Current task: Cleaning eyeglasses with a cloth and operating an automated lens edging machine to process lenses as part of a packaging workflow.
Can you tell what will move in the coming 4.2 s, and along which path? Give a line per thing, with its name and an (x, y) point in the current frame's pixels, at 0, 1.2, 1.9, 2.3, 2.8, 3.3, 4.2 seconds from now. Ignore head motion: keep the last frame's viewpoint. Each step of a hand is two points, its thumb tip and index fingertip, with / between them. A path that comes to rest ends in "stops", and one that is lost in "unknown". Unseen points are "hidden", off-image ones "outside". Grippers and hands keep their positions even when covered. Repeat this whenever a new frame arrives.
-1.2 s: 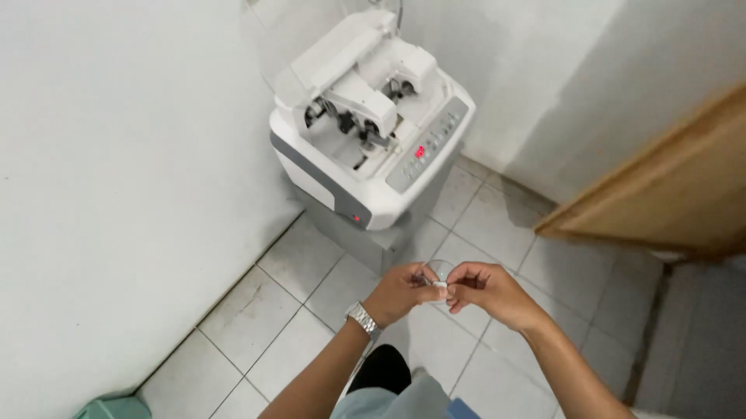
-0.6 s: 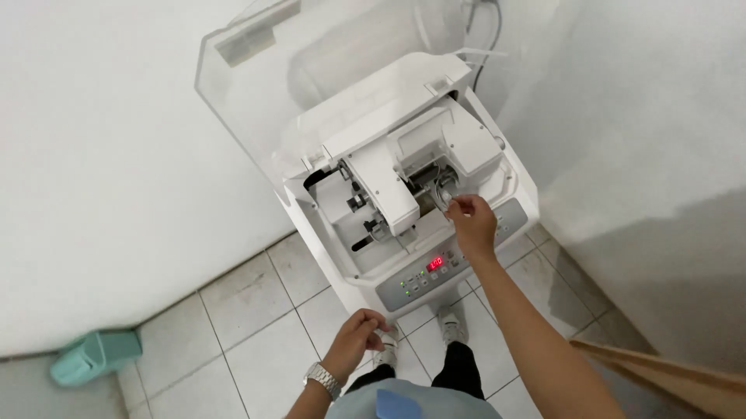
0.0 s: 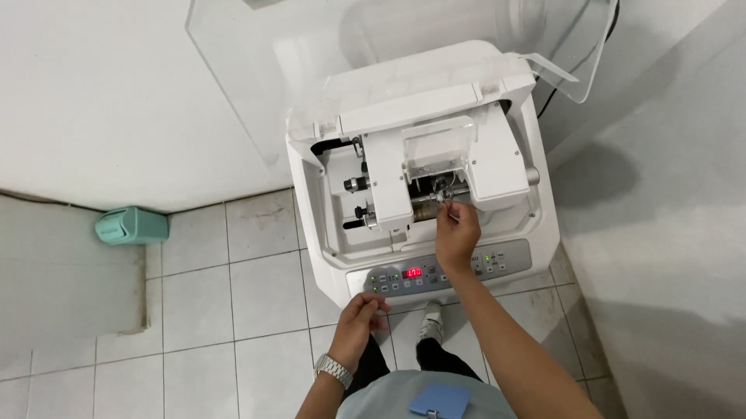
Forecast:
left hand: (373, 302)/(385, 301) (383, 302)/(390, 293) (404, 274)/(405, 277) (364, 223)/(356, 218) (370, 212)/(364, 219) (361, 207)/(359, 197) (352, 198)/(359, 218)
right hand: (444, 206)/(445, 206) (477, 251)/(474, 233) (433, 299)/(427, 283) (438, 300)/(427, 303) (375, 232)/(379, 230) (368, 229)/(374, 227) (371, 220)/(376, 230)

